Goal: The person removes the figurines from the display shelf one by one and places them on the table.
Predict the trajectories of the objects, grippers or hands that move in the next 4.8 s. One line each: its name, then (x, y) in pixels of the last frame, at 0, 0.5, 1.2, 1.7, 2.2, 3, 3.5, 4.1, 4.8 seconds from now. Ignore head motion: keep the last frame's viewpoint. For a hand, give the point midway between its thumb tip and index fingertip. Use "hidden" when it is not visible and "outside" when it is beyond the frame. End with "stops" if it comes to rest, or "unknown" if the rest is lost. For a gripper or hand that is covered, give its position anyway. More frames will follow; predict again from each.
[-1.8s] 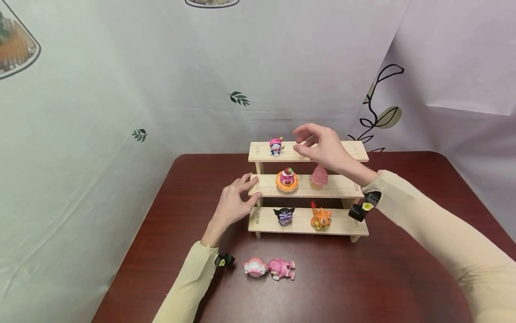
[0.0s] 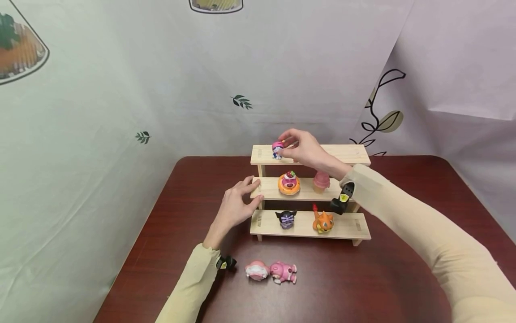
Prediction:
small figurine with bright pink hat: (277, 150) (278, 150) (278, 151) (279, 150) (281, 151) (287, 152) (291, 155) (295, 158) (301, 167)
right hand: (276, 148) (274, 147) (274, 148) (276, 148) (277, 149) (283, 151) (287, 154) (291, 157) (297, 169)

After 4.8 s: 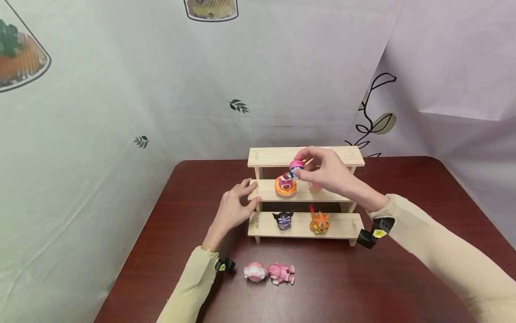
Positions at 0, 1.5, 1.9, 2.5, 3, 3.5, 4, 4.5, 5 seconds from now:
small figurine with bright pink hat: (296, 168) (300, 188) (301, 195) (303, 203) (305, 211) (307, 221) (308, 231) (308, 240) (308, 250)
right hand: (292, 170) (297, 190) (298, 196) (300, 206) (303, 215) (304, 225) (305, 234) (305, 244) (304, 255)

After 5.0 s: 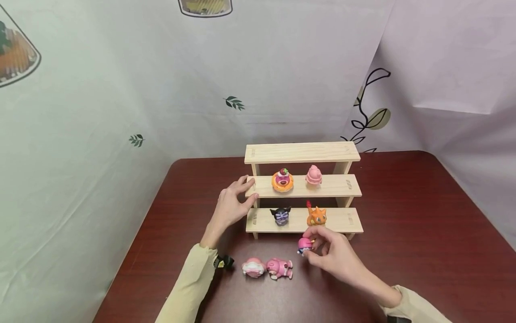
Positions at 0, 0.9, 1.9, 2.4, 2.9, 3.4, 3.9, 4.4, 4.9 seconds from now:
small figurine with bright pink hat: (305, 245) (304, 260) (301, 266) stops
right hand: (301, 250) (300, 266) (299, 273) (297, 272) (298, 274) (306, 274) (314, 270) (331, 232) (334, 192)

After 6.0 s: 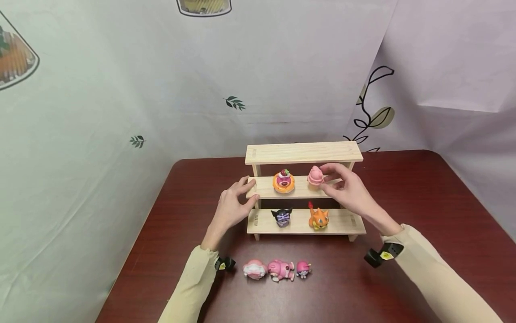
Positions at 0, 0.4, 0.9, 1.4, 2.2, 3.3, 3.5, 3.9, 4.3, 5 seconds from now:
pink ice cream cone figurine: (315, 178) (316, 178) (315, 177) (315, 178) (318, 179) (326, 185) (327, 186) (329, 190) (332, 193) (338, 201)
right hand: (318, 179) (315, 178) (312, 178) (312, 178) (315, 179) (323, 186) (324, 187) (326, 191) (328, 194) (337, 203)

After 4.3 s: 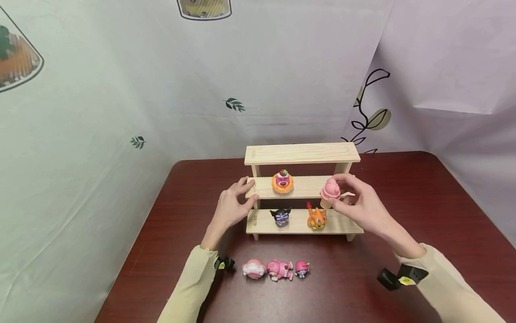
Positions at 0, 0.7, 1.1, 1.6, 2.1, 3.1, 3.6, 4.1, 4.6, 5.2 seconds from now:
pink ice cream cone figurine: (330, 193) (336, 200) (337, 205) (336, 213) (334, 221) (327, 236) (326, 242) (324, 251) (323, 257) (323, 261)
right hand: (326, 194) (335, 202) (335, 208) (334, 216) (331, 224) (324, 240) (324, 247) (323, 257) (322, 263) (320, 267)

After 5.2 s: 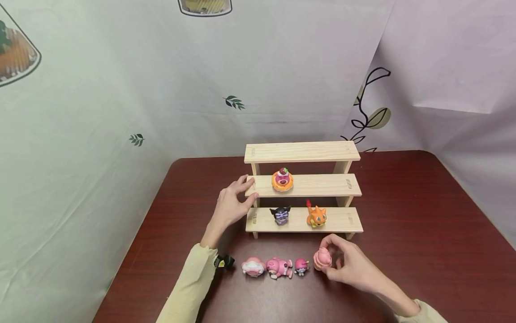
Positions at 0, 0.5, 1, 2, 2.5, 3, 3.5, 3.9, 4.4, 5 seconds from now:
right hand: (320, 266) (319, 268) (319, 271) (317, 272) (315, 272) (315, 272) (319, 268) (322, 256) (317, 231) (306, 204)

